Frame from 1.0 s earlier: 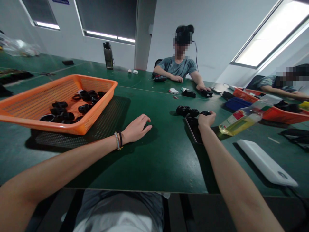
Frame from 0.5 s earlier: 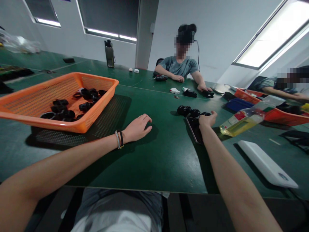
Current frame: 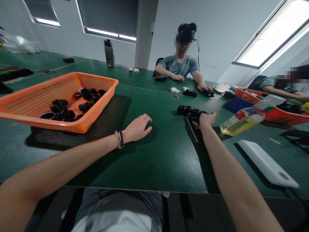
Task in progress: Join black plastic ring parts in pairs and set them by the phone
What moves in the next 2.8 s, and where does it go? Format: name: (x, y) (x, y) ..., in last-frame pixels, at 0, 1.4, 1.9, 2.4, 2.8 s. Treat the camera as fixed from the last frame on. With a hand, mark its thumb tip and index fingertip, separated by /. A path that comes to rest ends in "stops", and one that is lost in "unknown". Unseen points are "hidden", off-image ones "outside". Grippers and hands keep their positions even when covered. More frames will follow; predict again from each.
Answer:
left hand: (152, 127)/(151, 125) (124, 98)/(114, 96) (88, 85)/(75, 83) (89, 94)/(90, 93) (83, 100)/(82, 100)
right hand: (201, 115)/(208, 109) (150, 124)/(146, 117) (150, 125)/(146, 119) (151, 125)/(147, 121) (150, 125)/(147, 122)

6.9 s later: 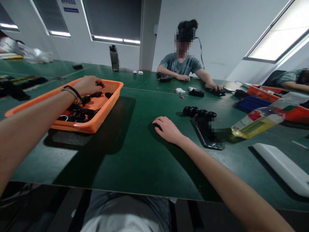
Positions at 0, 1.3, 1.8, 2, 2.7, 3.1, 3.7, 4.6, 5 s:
black plastic ring part: hidden (145, 118) (164, 123) (163, 125) (153, 123) (154, 123) (157, 122) (154, 121) (153, 122)
right hand: (156, 127)/(152, 124) (156, 127)/(152, 125) (167, 120)/(164, 113) (166, 120)/(163, 113) (163, 116)/(161, 114) (155, 123)/(154, 118) (155, 124)/(156, 120) (159, 123)/(158, 120) (157, 126)/(157, 121)

